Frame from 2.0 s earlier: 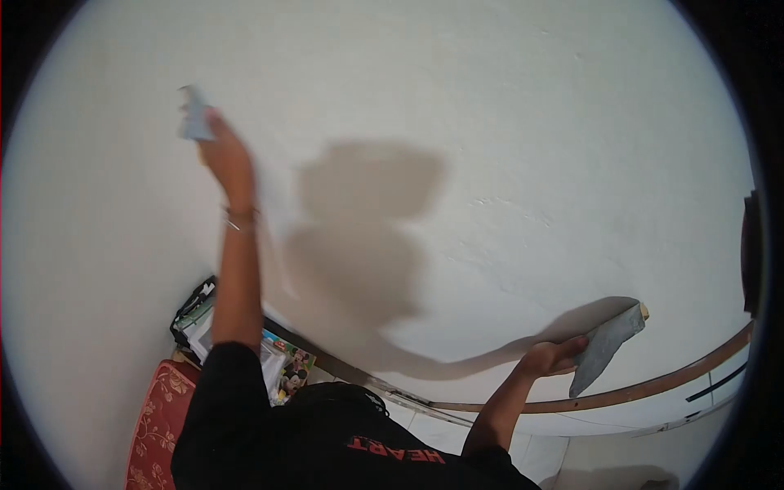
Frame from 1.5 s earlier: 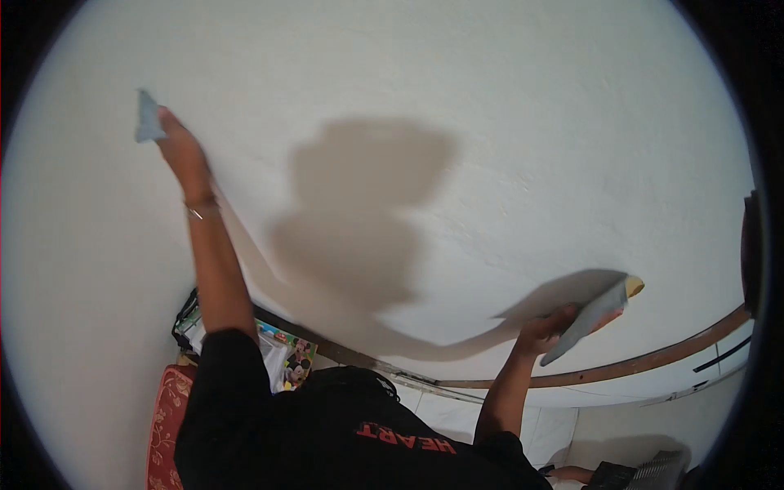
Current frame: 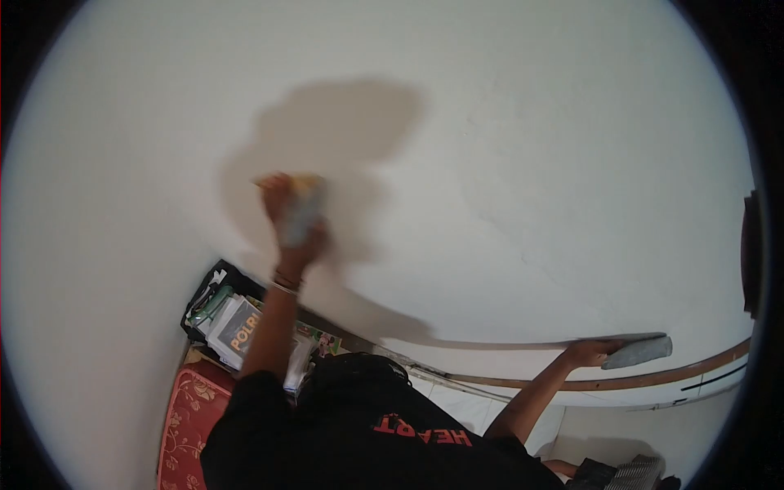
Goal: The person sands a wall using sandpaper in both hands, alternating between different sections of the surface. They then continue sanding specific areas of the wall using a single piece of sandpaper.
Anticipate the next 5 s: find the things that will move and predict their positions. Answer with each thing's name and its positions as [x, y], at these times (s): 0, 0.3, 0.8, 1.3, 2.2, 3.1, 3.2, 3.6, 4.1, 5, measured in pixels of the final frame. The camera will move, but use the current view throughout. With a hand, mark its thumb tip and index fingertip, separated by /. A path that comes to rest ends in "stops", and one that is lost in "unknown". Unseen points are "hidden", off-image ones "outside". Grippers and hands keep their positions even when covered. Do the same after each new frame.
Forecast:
grey sandpaper sheet with yellow backing: [298, 205] [176, 180] [148, 159] [163, 98] [187, 17] [471, 211] [384, 91] [518, 328] [507, 304] [279, 153]
grey sandpaper sheet with yellow backing: [638, 352] [638, 349] [637, 349] [638, 350] [635, 348] [666, 353] [666, 354] [664, 353] [661, 350] [674, 353]
left hand: [315, 218]/[279, 181] [191, 172]/[213, 164] [156, 149]/[181, 142] [198, 119]/[195, 112] [234, 25]/[211, 19] [493, 237]/[451, 199] [455, 153]/[399, 116] [500, 325]/[520, 311] [495, 304]/[510, 289] [276, 168]/[277, 144]
right hand: [621, 342]/[629, 340] [618, 341]/[626, 341] [617, 341]/[621, 342] [615, 341]/[621, 338] [615, 340]/[620, 338] [651, 348]/[664, 354] [650, 348]/[668, 356] [648, 351]/[666, 356] [640, 347]/[645, 344] [660, 328]/[664, 328]

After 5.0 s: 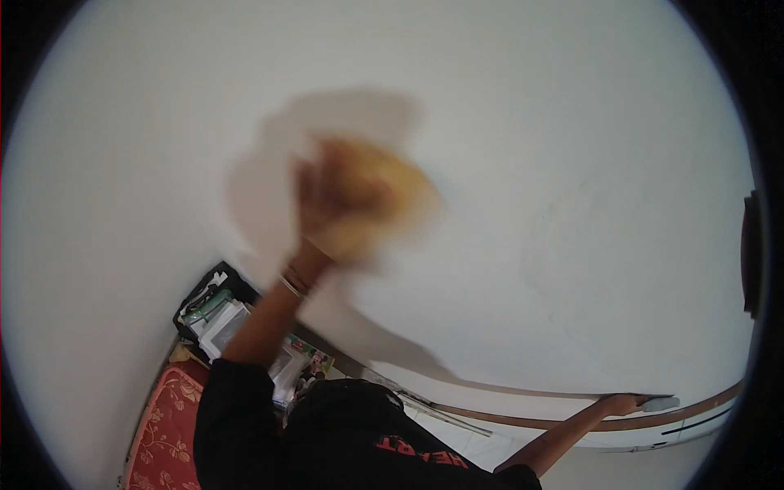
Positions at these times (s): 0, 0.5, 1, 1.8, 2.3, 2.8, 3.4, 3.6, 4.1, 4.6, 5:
grey sandpaper sheet with yellow backing: [374, 194] [415, 280] [434, 287] [371, 253] [465, 333] [531, 341] [530, 321] [569, 293] [610, 313] [628, 337] [576, 298]
grey sandpaper sheet with yellow backing: [659, 403] [660, 404] [612, 375] [596, 399] [593, 406] [559, 411] [585, 407] [630, 400] [652, 414] [658, 409] [659, 412]
left hand: [365, 208]/[377, 185] [397, 270]/[404, 250] [437, 289]/[405, 270] [404, 280]/[382, 276] [467, 357]/[456, 334] [542, 350]/[506, 331] [546, 331]/[518, 292] [576, 309]/[551, 277] [595, 330]/[603, 300] [618, 348]/[622, 326] [567, 315]/[565, 289]
right hand: [650, 383]/[652, 383] [645, 390]/[646, 399] [588, 371]/[601, 369] [577, 394]/[588, 390] [578, 399]/[593, 404] [547, 409]/[558, 407] [579, 404]/[576, 400] [617, 391]/[613, 386] [639, 405]/[646, 407] [641, 395]/[657, 404] [647, 407]/[656, 409]

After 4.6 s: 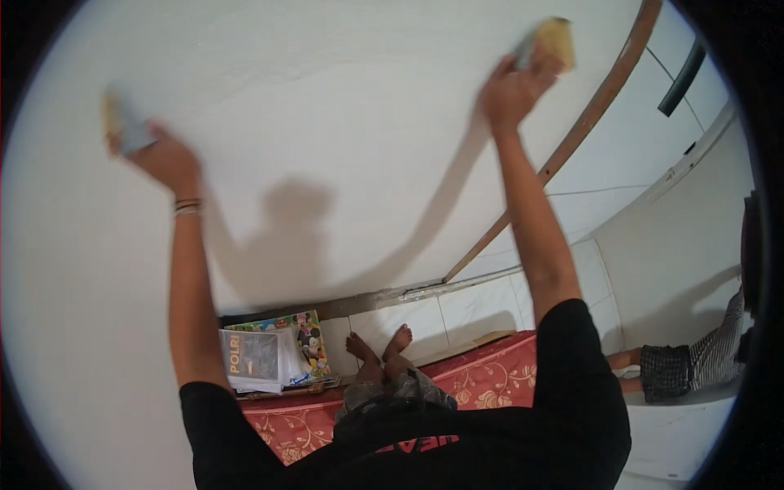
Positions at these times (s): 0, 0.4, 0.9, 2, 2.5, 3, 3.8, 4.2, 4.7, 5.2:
grey sandpaper sheet with yellow backing: [125, 125] [117, 153] [67, 160] [128, 145] [193, 242] [212, 205] [248, 215] [228, 181] [228, 199] [276, 207]
grey sandpaper sheet with yellow backing: [548, 45] [579, 58] [601, 51] [561, 42] [514, 120] [386, 171] [374, 184] [465, 140] [412, 141] [426, 164]
left hand: [151, 120]/[122, 128] [149, 148]/[122, 153] [109, 163]/[92, 153] [155, 152]/[119, 162] [204, 237]/[190, 239] [230, 202]/[226, 209] [259, 215]/[252, 209] [235, 167]/[239, 189] [240, 182]/[249, 205] [299, 195]/[294, 201]
right hand: [492, 57]/[536, 42] [546, 65]/[574, 60] [563, 40]/[571, 37] [521, 46]/[554, 50] [479, 133]/[510, 126] [394, 157]/[392, 157] [382, 177]/[383, 184] [481, 117]/[473, 127] [419, 130]/[416, 136] [441, 152]/[435, 160]

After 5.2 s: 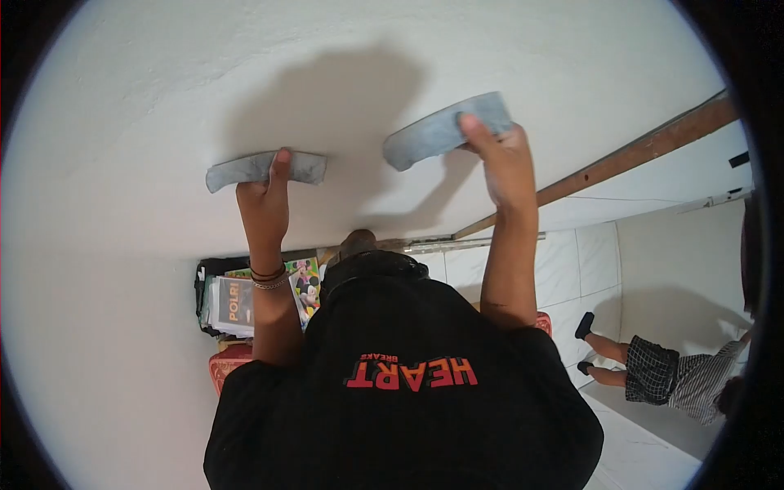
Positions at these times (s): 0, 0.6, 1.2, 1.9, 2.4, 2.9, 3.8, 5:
grey sandpaper sheet with yellow backing: [265, 169] [258, 180] [227, 166] [267, 163] [291, 166] [347, 154] [289, 127] [314, 184]
grey sandpaper sheet with yellow backing: [446, 130] [405, 169] [480, 149] [453, 109] [449, 125] [450, 131] [521, 111] [410, 187]
left hand: [290, 156]/[287, 160] [264, 164]/[268, 164] [249, 155]/[253, 155] [287, 152]/[279, 154] [308, 162]/[299, 154] [373, 157]/[364, 156] [320, 128]/[311, 131] [341, 187]/[332, 177]
right hand: [466, 119]/[457, 125] [406, 162]/[406, 165] [491, 133]/[483, 138] [456, 101]/[455, 115] [451, 121]/[452, 128] [444, 128]/[449, 140] [521, 102]/[519, 125] [400, 189]/[410, 188]

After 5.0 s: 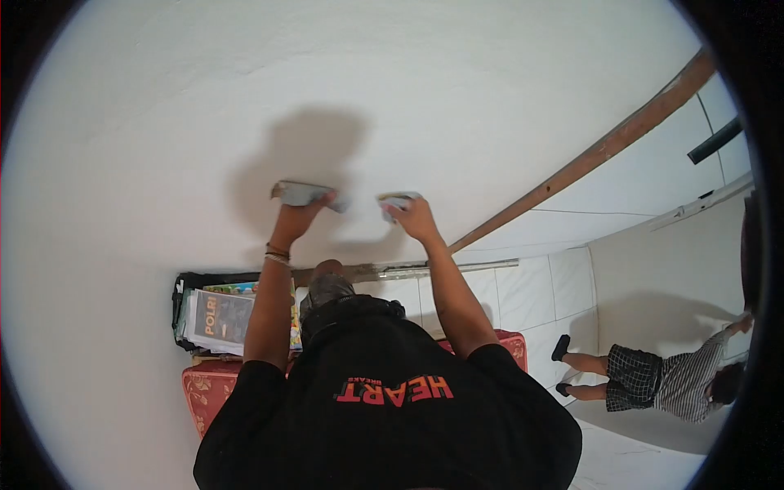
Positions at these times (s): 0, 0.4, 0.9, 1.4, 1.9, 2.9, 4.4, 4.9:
grey sandpaper sheet with yellow backing: [307, 195] [220, 199] [184, 208] [208, 196] [212, 192] [135, 241] [183, 117] [184, 120]
grey sandpaper sheet with yellow backing: [396, 203] [368, 171] [344, 179] [353, 161] [320, 165] hidden [530, 151] [482, 209]
left hand: [333, 198]/[324, 189] [233, 198]/[232, 201] [195, 205]/[196, 206] [224, 195]/[222, 197] [233, 193]/[230, 194] [163, 244]/[146, 249] [211, 128]/[188, 112] [211, 131]/[190, 115]
right hand: [386, 205]/[395, 205] [363, 167]/[371, 182] [337, 175]/[344, 193] [351, 156]/[358, 176] [316, 158]/[333, 184] [455, 250]/[452, 246] [510, 145]/[527, 140] [485, 202]/[477, 190]

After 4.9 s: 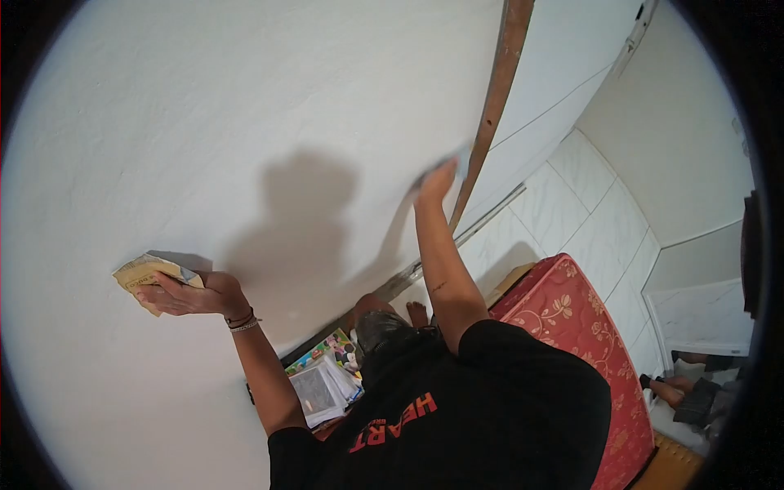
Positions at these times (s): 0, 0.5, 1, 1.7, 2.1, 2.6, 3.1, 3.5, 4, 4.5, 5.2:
grey sandpaper sheet with yellow backing: [154, 278] [159, 276] [159, 275] [161, 275] [162, 274] [165, 274] [167, 272] [302, 279] [339, 305] [365, 262] [316, 123]
grey sandpaper sheet with yellow backing: [456, 165] [406, 225] [427, 170] [418, 210] [327, 119] [393, 156] [361, 291] [364, 280] [368, 331] [363, 319] [116, 363]
left hand: [181, 270]/[155, 272] [182, 266]/[154, 267] [185, 268]/[159, 267] [186, 273]/[159, 270] [186, 270]/[160, 268] [188, 270]/[161, 266] [188, 270]/[161, 270] [318, 302]/[314, 290] [330, 323]/[356, 310] [334, 324]/[342, 308] [158, 332]/[123, 339]
right hand: [453, 158]/[441, 151] [430, 202]/[412, 192] [406, 177]/[409, 164] [402, 207]/[395, 205] [284, 176]/[317, 114] [360, 174]/[391, 157] [366, 278]/[364, 286] [377, 274]/[372, 272] [370, 300]/[363, 309] [372, 249]/[373, 213] [289, 197]/[281, 154]

